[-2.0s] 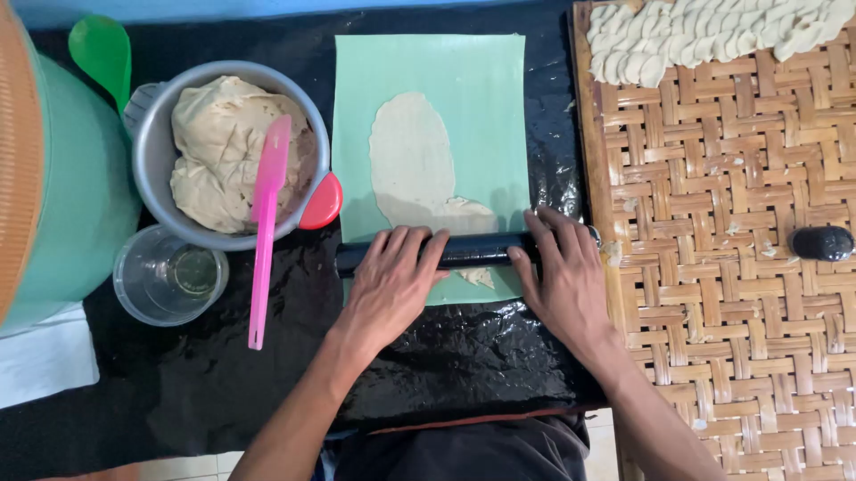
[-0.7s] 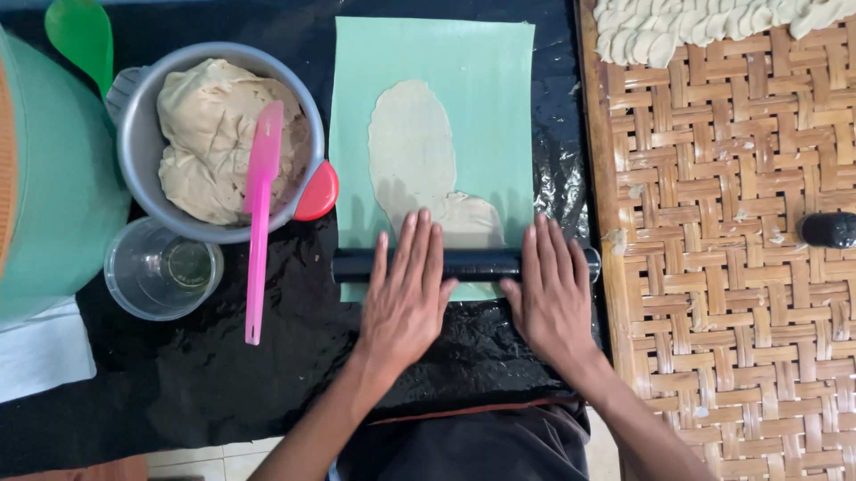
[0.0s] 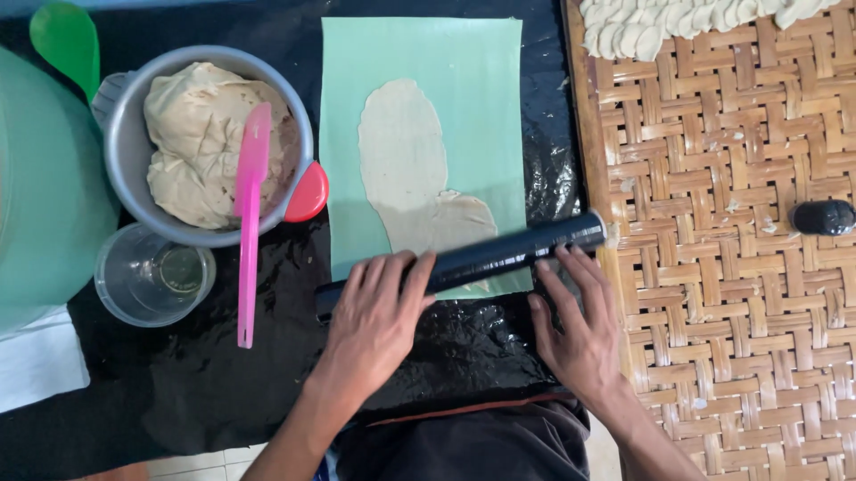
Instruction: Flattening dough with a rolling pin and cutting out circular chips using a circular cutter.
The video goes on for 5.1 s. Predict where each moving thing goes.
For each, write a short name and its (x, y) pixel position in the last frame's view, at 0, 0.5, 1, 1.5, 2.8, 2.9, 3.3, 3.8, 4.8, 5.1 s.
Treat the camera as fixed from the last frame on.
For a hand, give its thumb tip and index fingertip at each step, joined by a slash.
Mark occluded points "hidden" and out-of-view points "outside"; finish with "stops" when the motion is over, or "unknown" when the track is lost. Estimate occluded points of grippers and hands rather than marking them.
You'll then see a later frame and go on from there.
black rolling pin: (461, 265) (463, 271) (461, 273) (470, 300) (458, 233) (460, 242) (463, 234) (467, 181) (457, 224) (455, 271)
light green plastic sheet: (425, 158) (425, 158) (425, 158) (425, 158) (425, 158) (425, 158) (425, 158) (429, 167) (429, 247) (429, 241)
flattened dough sheet: (413, 178) (413, 178) (413, 178) (413, 178) (413, 178) (413, 178) (413, 178) (438, 205) (447, 278) (437, 265)
left hand: (430, 299)/(428, 251) (453, 285)/(430, 227) (453, 290)/(424, 231) (429, 325)/(439, 286) (459, 226)/(427, 165) (456, 254)/(434, 196) (450, 241)/(427, 188) (468, 113)/(428, 44) (448, 253)/(440, 201) (439, 298)/(434, 257)
right hand: (537, 295)/(544, 261) (499, 280)/(513, 229) (497, 286)/(523, 233) (515, 315)/(534, 277) (495, 215)/(518, 162) (492, 237)/(518, 182) (484, 245)/(511, 191) (501, 109)/(524, 61) (495, 124)/(473, 87) (496, 260)/(493, 219)

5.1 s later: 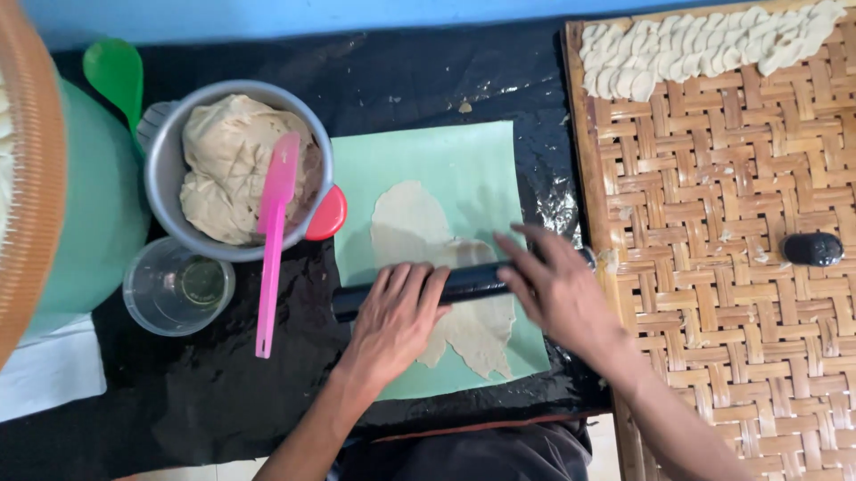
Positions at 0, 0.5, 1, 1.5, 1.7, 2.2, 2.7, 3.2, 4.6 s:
black rolling pin: (463, 283) (457, 264) (459, 255) (460, 240) (459, 217) (459, 187) (457, 245) (457, 202) (458, 252)
left hand: (447, 310)/(443, 269) (458, 263)/(429, 209) (458, 263)/(433, 207) (461, 248)/(437, 196) (464, 198)/(433, 148) (453, 205)/(440, 170) (451, 269)/(440, 231) (452, 171)/(424, 122) (454, 297)/(428, 241)
right hand: (503, 274)/(500, 234) (495, 261)/(507, 211) (490, 245)/(509, 191) (493, 249)/(511, 198) (491, 197)/(508, 149) (507, 104)/(512, 85) (503, 226)/(506, 202) (482, 153)/(488, 108) (504, 260)/(522, 207)

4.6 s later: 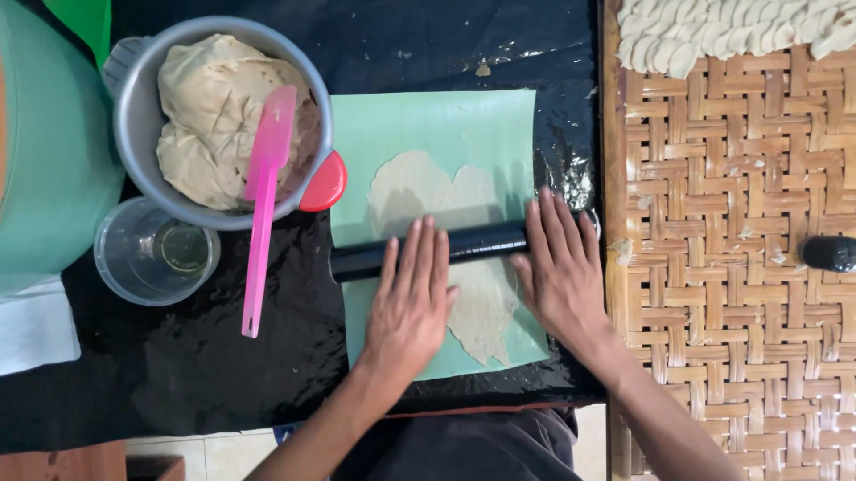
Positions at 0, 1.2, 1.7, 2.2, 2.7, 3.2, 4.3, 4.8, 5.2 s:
black rolling pin: (464, 244) (470, 267) (480, 200) (470, 217) (475, 216) (470, 258) (475, 253) (469, 309) (426, 220)
light green plastic sheet: (437, 232) (443, 252) (450, 215) (485, 219) stops
flattened dough sheet: (448, 254) (451, 271) (454, 224) (448, 203) (457, 194) (446, 185) (453, 189) (492, 250) (492, 250)
left hand: (457, 290)/(434, 231) (422, 286)/(441, 237) (446, 218)/(446, 172) (450, 218)/(420, 162) (454, 151)/(419, 96) (443, 252)/(414, 196) (459, 224)/(431, 165) (427, 323)/(426, 286) (388, 303)/(359, 272)
right hand: (512, 256)/(535, 201) (513, 150)/(525, 94) (530, 85)/(549, 52) (503, 194)/(537, 138) (522, 147)/(545, 105) (509, 250)/(541, 198) (526, 238)/(542, 190) (520, 332)/(530, 294) (543, 309)/(570, 280)

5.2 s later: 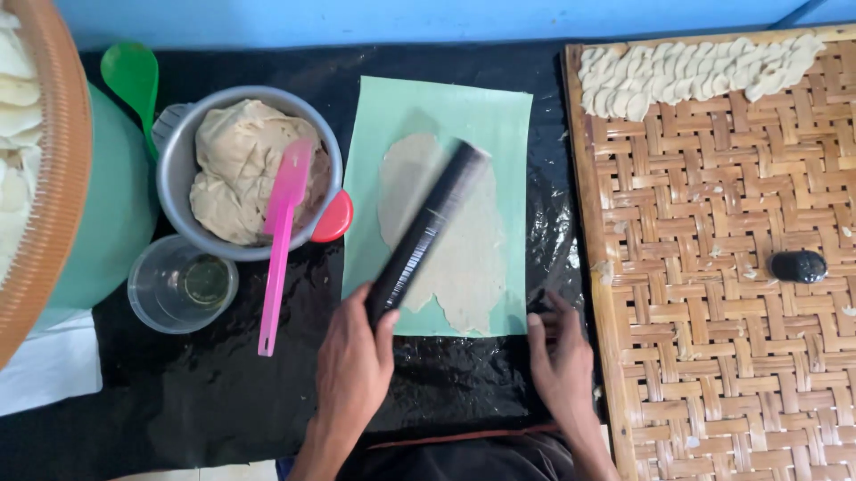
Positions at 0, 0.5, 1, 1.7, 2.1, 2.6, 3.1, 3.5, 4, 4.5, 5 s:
black rolling pin: (423, 235) (349, 242) stops
pink spatula: (282, 238) (282, 238) (275, 236) (207, 234) (190, 173) (212, 157) (255, 192) (305, 234) (443, 294) (449, 292) (429, 296)
small lump of dough: hidden hidden hidden hidden hidden hidden (277, 106) (340, 132) (508, 245) (520, 257) (520, 264)
left hand: (392, 313)/(366, 286) (355, 303)/(317, 276) (300, 262)/(265, 238) (210, 211)/(210, 234) (195, 156)/(197, 161) (216, 123)/(213, 122) (254, 145)/(261, 160) (307, 205)/(308, 208) (458, 294)/(458, 266) (450, 315)/(477, 264) (427, 318)/(466, 269)
right hand: (538, 320)/(562, 292) (570, 315)/(571, 293) (552, 320)/(561, 294) (329, 223)/(362, 170) (301, 198)/(342, 145) (304, 201)/(346, 144) (311, 198)/(352, 149) (400, 257)/(413, 216) (531, 316)/(547, 288) (531, 307)/(551, 281) (530, 309)/(550, 283)

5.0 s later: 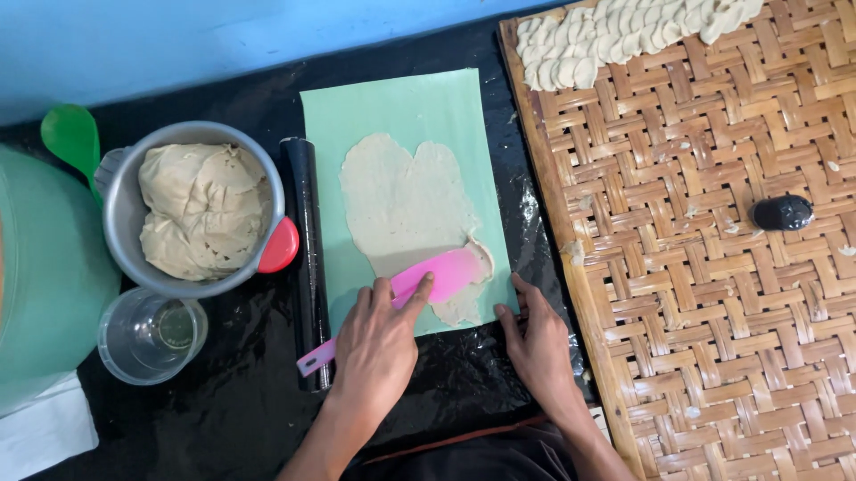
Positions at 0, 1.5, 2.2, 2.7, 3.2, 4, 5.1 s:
black rolling pin: (306, 263) (306, 263) (306, 263) (309, 271) (335, 263) (419, 270) (425, 292)
pink spatula: (395, 307) (419, 315) (197, 278) (218, 271) stops
left hand: (392, 331)/(425, 276) (432, 333)/(445, 282) (203, 274)/(193, 247) (344, 320)/(320, 310) (345, 332)/(299, 304) (402, 297)/(397, 242) (433, 308)/(419, 268)
right hand: (500, 306)/(518, 276) (499, 306)/(517, 276) (501, 315)/(517, 283) (500, 312)/(516, 282) (497, 308)/(509, 273) (471, 214)/(478, 177) (499, 255)/(498, 226)

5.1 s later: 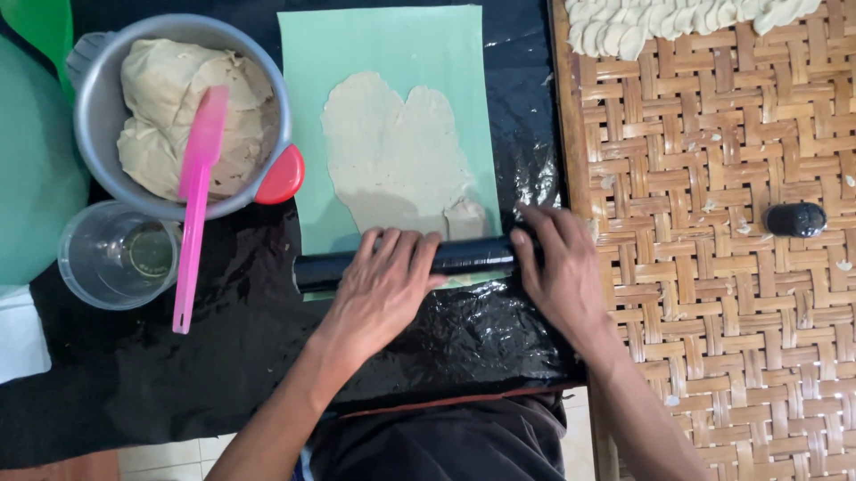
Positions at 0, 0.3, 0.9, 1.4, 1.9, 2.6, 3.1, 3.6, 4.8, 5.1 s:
black rolling pin: (431, 261) (427, 242) (428, 286) (431, 255) (422, 232) (425, 237) (415, 210) (406, 186) (431, 278) (428, 254)
light green plastic sheet: (392, 150) (392, 150) (392, 150) (392, 150) (392, 150) (392, 150) (392, 150) (392, 151) (411, 215) (411, 215)
flattened dough sheet: (400, 171) (400, 171) (400, 171) (400, 171) (400, 171) (400, 171) (400, 171) (419, 197) (420, 234) (420, 234)
left hand: (441, 280)/(432, 236) (445, 261)/(427, 204) (425, 311)/(428, 283) (427, 280)/(429, 235) (446, 203)/(413, 151) (439, 269)/(443, 225) (452, 214)/(416, 156) (428, 123)/(390, 73) (447, 296)/(453, 258) (462, 268)/(442, 210)
right hand: (518, 233)/(522, 203) (507, 207)/(518, 169) (520, 304)/(521, 270) (517, 262)/(520, 224) (487, 190)/(496, 147) (498, 214)/(515, 168) (487, 176)/(495, 128) (464, 86)/(484, 37) (514, 267)/(527, 227) (508, 250)/(524, 202)

